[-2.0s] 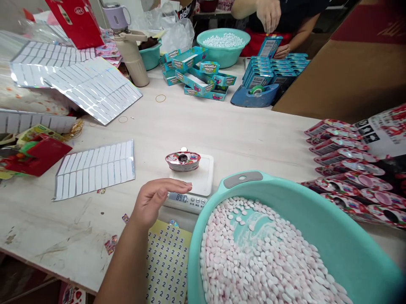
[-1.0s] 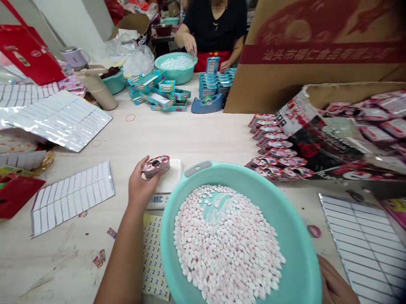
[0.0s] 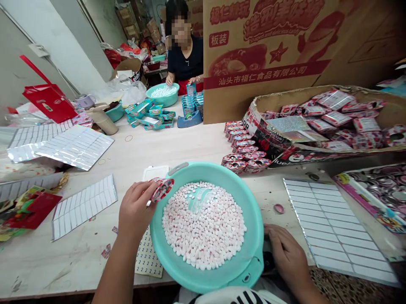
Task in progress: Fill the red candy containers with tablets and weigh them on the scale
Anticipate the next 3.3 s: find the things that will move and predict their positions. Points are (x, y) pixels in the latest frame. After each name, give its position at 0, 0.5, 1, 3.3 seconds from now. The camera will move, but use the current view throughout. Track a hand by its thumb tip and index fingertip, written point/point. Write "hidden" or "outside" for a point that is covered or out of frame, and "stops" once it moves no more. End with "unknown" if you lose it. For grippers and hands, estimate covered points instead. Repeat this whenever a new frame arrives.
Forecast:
red oval candy container: (161, 191) (156, 193) (191, 207) (183, 202)
left hand: (157, 194)/(163, 182) (150, 197)/(153, 189) (180, 212)/(193, 207) (178, 210)/(166, 198)
right hand: (269, 232)/(261, 233) (275, 232)/(266, 229) (212, 216)/(196, 212) (215, 209)/(211, 206)

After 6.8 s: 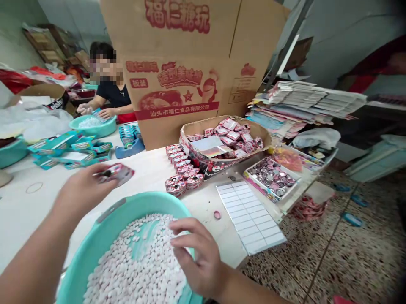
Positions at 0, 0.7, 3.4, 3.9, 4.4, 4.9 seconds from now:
red oval candy container: (115, 175) (171, 169) hidden hidden hidden hidden
red oval candy container: hidden hidden (83, 260) (79, 262) (82, 258) (96, 260)
left hand: (116, 182)/(109, 174) (173, 171)/(168, 169) (93, 257)/(75, 253) (92, 257)/(68, 247) (95, 254)/(77, 243) (107, 261)/(92, 250)
right hand: (179, 249)/(171, 247) (235, 223)/(225, 217) unknown

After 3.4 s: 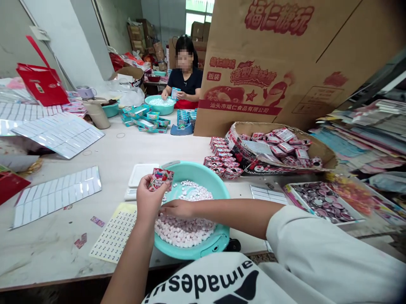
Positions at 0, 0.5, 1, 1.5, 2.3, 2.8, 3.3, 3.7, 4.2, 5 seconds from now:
red oval candy container: (161, 180) (158, 181) (160, 179) (169, 183) (187, 203) (183, 202) stops
handful of pale pink tablets: hidden hidden hidden hidden (198, 183) (194, 183) (195, 186) (193, 188) (190, 189) (185, 194)
left hand: (168, 181)/(156, 175) (166, 181)/(152, 170) (168, 180)/(157, 171) (175, 186)/(167, 177) (185, 210)/(188, 197) (184, 209)/(185, 195) (184, 209)/(184, 189) (184, 208)/(186, 192) (185, 207)/(181, 185) (186, 207)/(183, 188)

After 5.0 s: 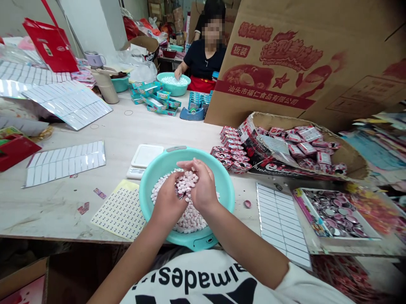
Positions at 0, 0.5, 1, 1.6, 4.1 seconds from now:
red oval candy container: (182, 191) (182, 187) (186, 188) (188, 184) hidden
right hand: (194, 160)/(187, 167) (197, 176)/(193, 167) (194, 182)/(187, 179) (207, 177)/(197, 173) unknown

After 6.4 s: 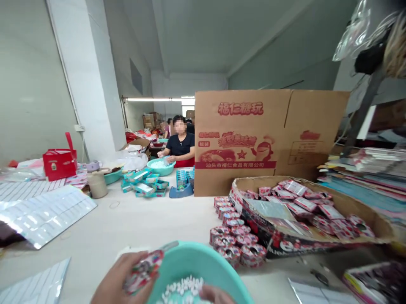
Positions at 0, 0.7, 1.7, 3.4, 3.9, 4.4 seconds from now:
red oval candy container: (143, 271) (176, 302) (174, 302) (122, 256) stops
left hand: (160, 277)/(158, 261) (176, 299)/(184, 284) (174, 301)/(176, 286) (87, 261)/(99, 253) (99, 261)/(105, 252) (87, 260)/(96, 253)
right hand: (204, 263)/(192, 267) (204, 282)/(196, 293) (205, 283)/(189, 294) unknown

